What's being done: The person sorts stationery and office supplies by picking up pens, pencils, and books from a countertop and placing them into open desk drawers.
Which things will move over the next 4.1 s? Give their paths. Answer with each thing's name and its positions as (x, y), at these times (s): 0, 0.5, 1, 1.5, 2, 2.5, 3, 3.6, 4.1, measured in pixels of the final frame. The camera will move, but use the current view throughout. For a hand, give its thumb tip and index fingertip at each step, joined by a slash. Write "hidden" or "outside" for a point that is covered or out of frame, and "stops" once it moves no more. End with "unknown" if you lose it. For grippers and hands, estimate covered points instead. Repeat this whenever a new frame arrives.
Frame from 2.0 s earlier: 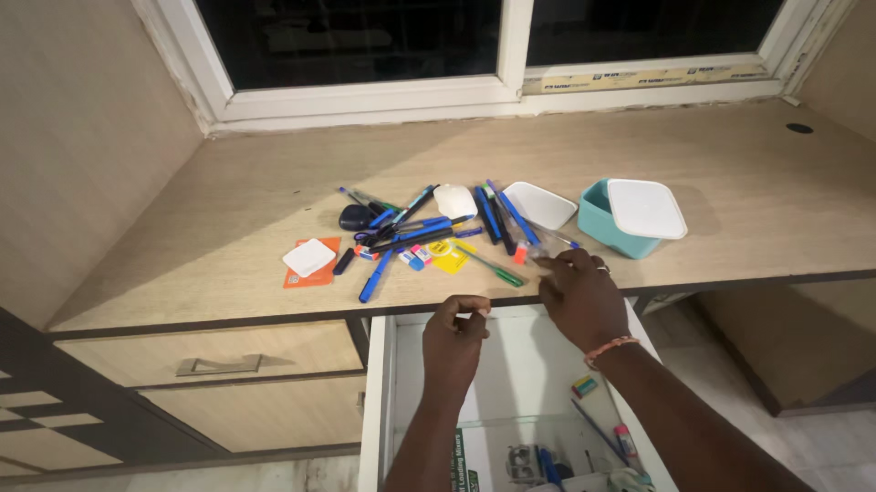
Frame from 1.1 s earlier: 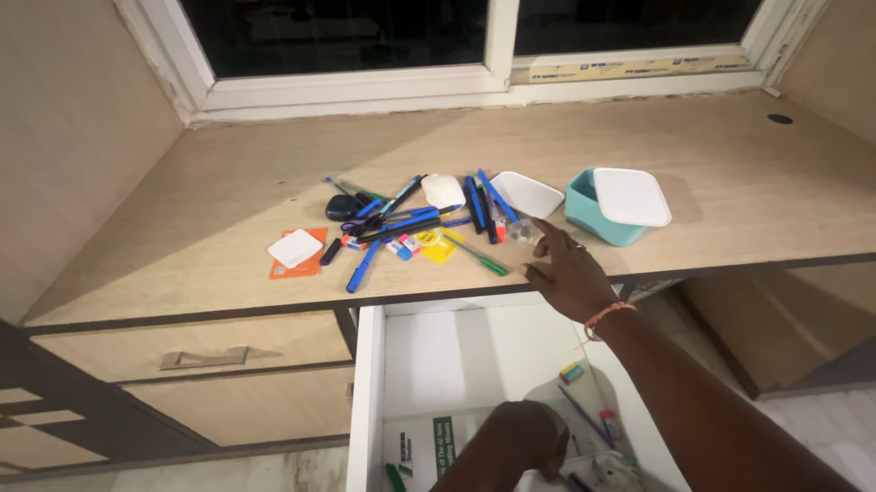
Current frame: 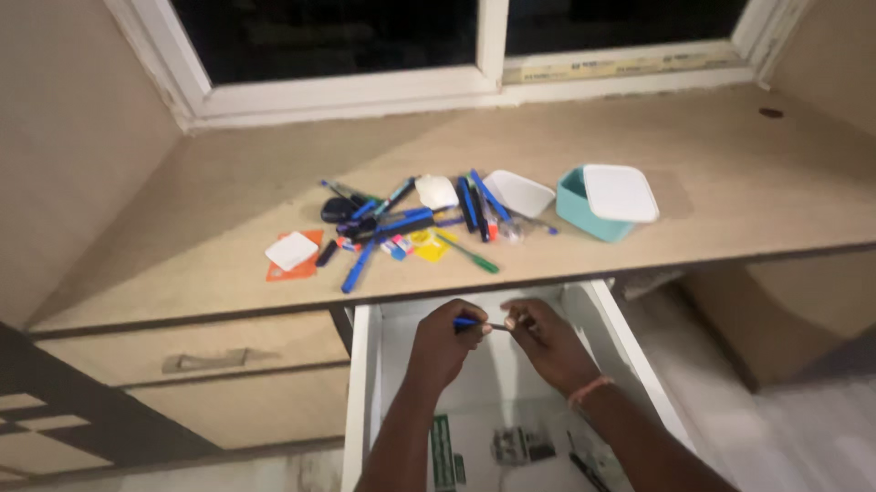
blue-capped ballpoint pen: (487, 325) (484, 289) (496, 242) (446, 244) (459, 243) stops
blue-capped ballpoint pen: hidden hidden hidden hidden hidden hidden (423, 478) (485, 315) (410, 266)
left hand: (491, 328)/(483, 321) (474, 295)/(462, 279) (460, 281)/(465, 295) (456, 280)/(459, 295) (430, 272)/(453, 287) (422, 269)/(448, 284) (426, 273)/(448, 294) (463, 308)/(464, 318) (404, 267)/(397, 265)
right hand: (510, 328)/(507, 309) (536, 301)/(533, 287) (532, 257)/(530, 243) (487, 247)/(487, 242) (497, 335)/(502, 340) outside (469, 475)/(457, 461) (502, 327)/(512, 313) (522, 312)/(538, 281)

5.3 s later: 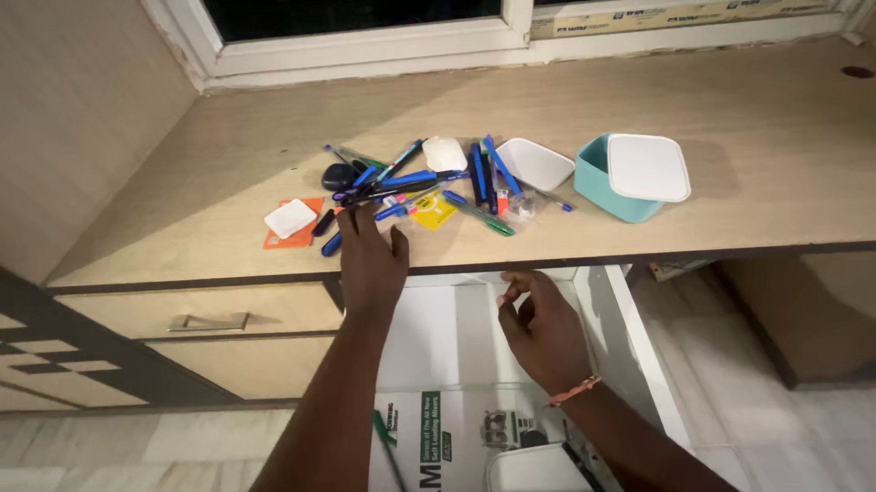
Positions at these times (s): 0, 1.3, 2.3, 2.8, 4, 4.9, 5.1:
rainbow-striped eraser: hidden (498, 323) (514, 247) (512, 227) stops
black pen: (582, 467) (582, 467) (582, 467) (582, 467) (549, 399) (350, 221) (369, 216)
left hand: (395, 232)/(375, 207) (407, 294)/(400, 268) (410, 295)/(407, 278) (484, 332)/(493, 322) (511, 369)/(513, 363) (351, 223)/(341, 219) (371, 233)/(363, 231)
right hand: (500, 308)/(506, 279) (494, 337)/(491, 314) (517, 257)/(508, 244) (534, 240)/(532, 205) (535, 240)/(531, 218) stops

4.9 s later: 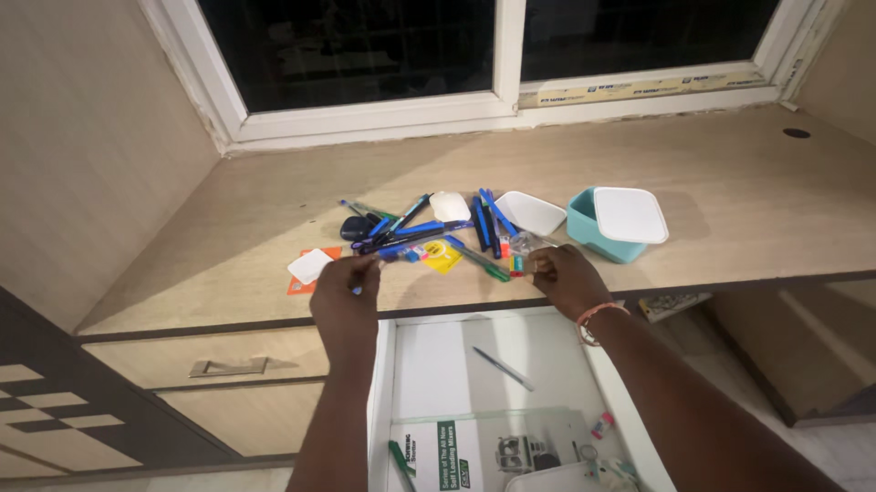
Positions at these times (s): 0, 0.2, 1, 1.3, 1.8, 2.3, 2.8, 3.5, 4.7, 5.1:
black pen: (376, 262) (391, 259) (398, 257) stops
green-capped ballpoint pen: (404, 467) (404, 467) (404, 467) (404, 467) (404, 467) (421, 405) (439, 337) (469, 285) (477, 267) (477, 267)
left hand: (379, 264)/(369, 260) (394, 274)/(386, 272) (384, 281)/(393, 266) (385, 277)/(391, 264) (384, 279)/(388, 268) (385, 277)/(388, 266) (384, 278)/(389, 270) stops
right hand: (534, 278)/(532, 260) (533, 278)/(532, 260) (537, 277)/(532, 257) (537, 287)/(541, 240) (410, 459)/(400, 436) (407, 476)/(411, 448) (450, 354)/(426, 310) (480, 283)/(473, 279) outside outside

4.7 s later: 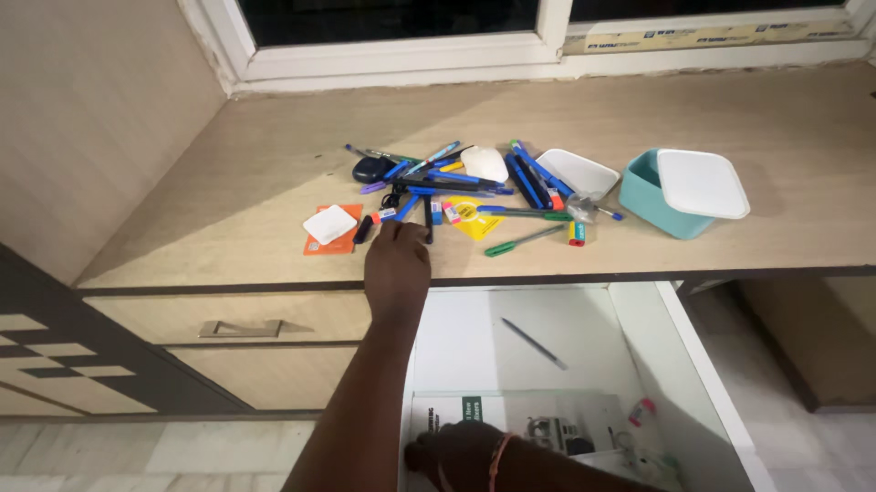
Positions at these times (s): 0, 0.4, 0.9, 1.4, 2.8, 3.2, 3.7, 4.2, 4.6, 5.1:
orange and white eraser: hidden hidden hidden (455, 397) (474, 238) stops
pink and white eraser: (641, 411) (641, 411) (641, 411) (641, 411) (641, 411) (641, 411) (641, 411) (641, 411) (629, 366) (613, 305)
left hand: (415, 244)/(421, 234) (416, 242)/(423, 234) (417, 243)/(423, 229) (415, 242)/(420, 228) (466, 254)/(418, 230) (450, 261)/(418, 237) (559, 332)/(575, 323) (626, 385)/(630, 368) (629, 414)/(628, 392) (599, 322)/(604, 308)
right hand: (428, 482)/(418, 471) (416, 484)/(414, 472) (440, 484)/(438, 462) (458, 418)/(461, 388) (521, 256)/(529, 238) (600, 288)/(595, 274) (629, 286)/(652, 235) (625, 289)/(640, 239) stops

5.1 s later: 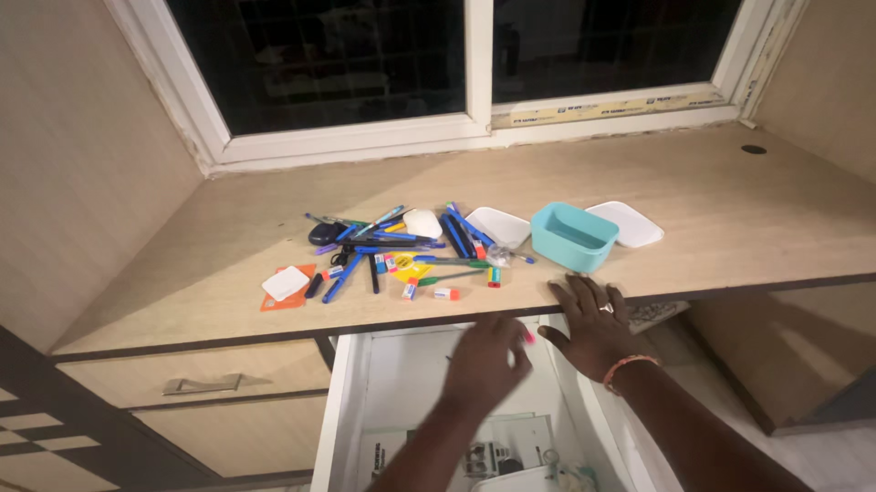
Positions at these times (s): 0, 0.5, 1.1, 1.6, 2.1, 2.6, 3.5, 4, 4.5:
pink and white eraser: (526, 336) (457, 282) (454, 288) stops
white and green keychain: (574, 477) (574, 477) (574, 477) (518, 389) (472, 316) (362, 277) stops
large white plastic lid: (520, 482) (520, 482) (520, 482) (520, 482) (520, 482) (520, 482) (520, 482) (517, 486) (515, 369)
left hand: (518, 352)/(520, 340) (453, 289)/(450, 286) (577, 487)/(576, 448) (555, 472)/(567, 443) (459, 334)/(467, 311) (362, 290)/(356, 271) (369, 288)/(344, 267) stops
right hand: (542, 329)/(556, 282) (545, 328)/(558, 281) (545, 327)/(558, 279) (546, 330)/(557, 281) (546, 331)/(558, 283) (546, 332)/(558, 284) (520, 394)/(513, 376) outside/(525, 471) (522, 330)/(528, 305)

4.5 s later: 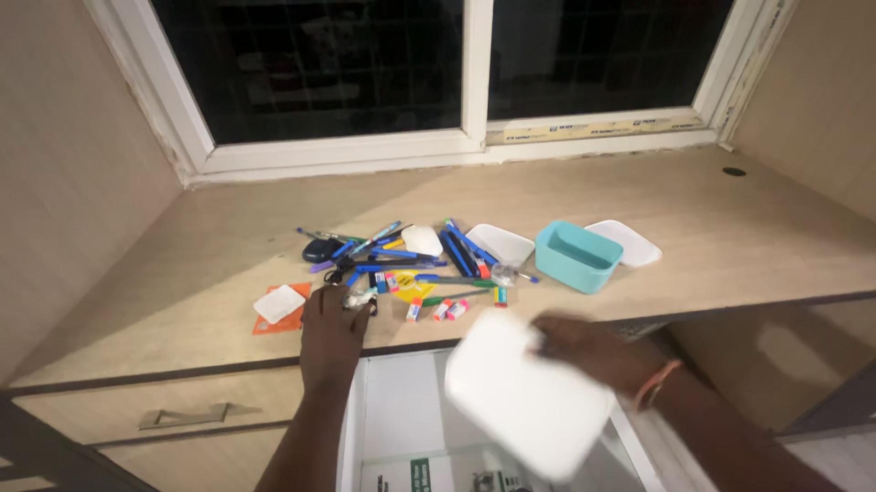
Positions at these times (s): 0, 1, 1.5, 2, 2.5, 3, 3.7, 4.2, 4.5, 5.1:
large white plastic lid: (528, 394) (607, 239) (587, 239) stops
wood-front drawer with metal handle: (183, 413) (183, 413) (183, 413) (183, 413) (183, 413) (179, 415) outside outside stops
left hand: (368, 309)/(343, 287) (368, 308)/(347, 287) (368, 309)/(347, 289) (369, 308)/(349, 291) (366, 323)/(355, 301) (214, 411)/(214, 399) (144, 453)/(128, 470) outside outside outside
right hand: (531, 351)/(534, 324) (626, 255)/(625, 257) (627, 267)/(647, 263) (534, 333)/(536, 315) (494, 409)/(485, 383) (490, 417)/(483, 398) (488, 420)/(484, 411) (489, 427)/(485, 418) (492, 430)/(492, 423) (508, 435)/(504, 424)

